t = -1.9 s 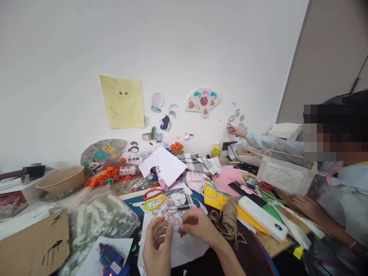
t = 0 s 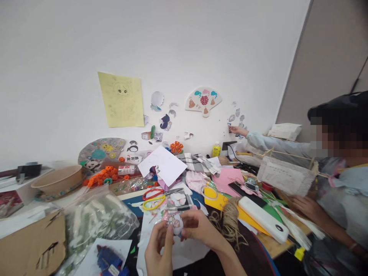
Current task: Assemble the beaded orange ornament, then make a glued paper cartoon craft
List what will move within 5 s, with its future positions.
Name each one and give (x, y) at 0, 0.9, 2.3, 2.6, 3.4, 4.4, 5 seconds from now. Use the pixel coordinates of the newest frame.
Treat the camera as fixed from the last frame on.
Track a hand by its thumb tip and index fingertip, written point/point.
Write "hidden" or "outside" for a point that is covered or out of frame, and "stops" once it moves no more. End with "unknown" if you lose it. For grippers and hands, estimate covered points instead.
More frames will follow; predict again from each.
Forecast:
right hand: (181, 236)/(175, 225) (180, 239)/(175, 230) (179, 240)/(177, 232) (179, 239)/(177, 231) (179, 240)/(177, 233) stops

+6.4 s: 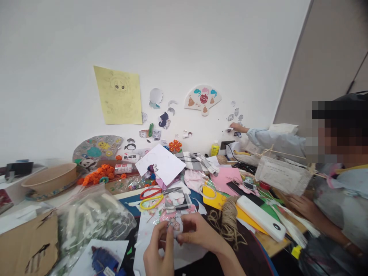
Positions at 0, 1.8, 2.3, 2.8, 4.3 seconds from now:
pale pink-and-white cartoon paper cutout: (175, 225) hidden hidden (180, 226) (186, 209)
blue cartoon paper cutout: hidden (220, 177) (218, 174) (216, 168) (189, 190)
right hand: (176, 241)/(177, 237) (224, 170)/(227, 168) unknown

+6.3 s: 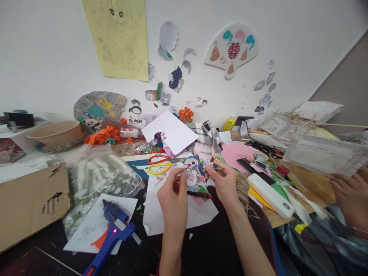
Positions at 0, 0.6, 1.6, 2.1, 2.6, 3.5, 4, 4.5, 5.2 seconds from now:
blue cartoon paper cutout: (200, 164) (204, 161) (208, 162) (217, 149) hidden hidden hidden hidden hidden
left hand: (186, 173)/(185, 170) (181, 172)/(180, 171) (181, 173)/(181, 171) (181, 173)/(180, 171) (183, 173)/(180, 171) (184, 175)/(183, 172) (188, 176)/(184, 176) (191, 177)/(188, 175) (196, 178)/(189, 178)
right hand: (205, 164)/(207, 171) (207, 165)/(208, 166) (203, 165)/(203, 165) (222, 154)/(221, 158) (197, 167)/(192, 166) (195, 177)/(193, 182) (195, 181)/(196, 176) (201, 177)/(203, 176) (200, 180)/(201, 177)

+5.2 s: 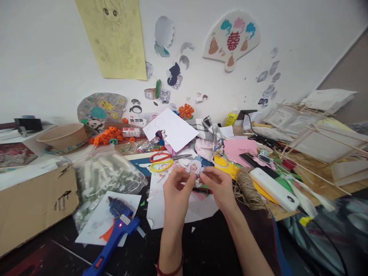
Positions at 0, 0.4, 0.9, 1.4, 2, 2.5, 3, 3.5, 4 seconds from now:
left hand: (196, 174)/(189, 174) (193, 172)/(191, 173) (192, 171)/(191, 173) (189, 171)/(192, 174) (189, 171)/(191, 174) (189, 171)/(191, 174) (191, 171)/(192, 173) (197, 173)/(196, 183) (191, 168)/(187, 176)
right hand: (200, 175)/(201, 173) (202, 174)/(202, 174) (202, 173)/(203, 172) (204, 173)/(205, 173) (207, 170)/(206, 173) (204, 171)/(205, 172) (203, 170)/(204, 170) (206, 174)/(198, 176) (205, 166)/(199, 171)

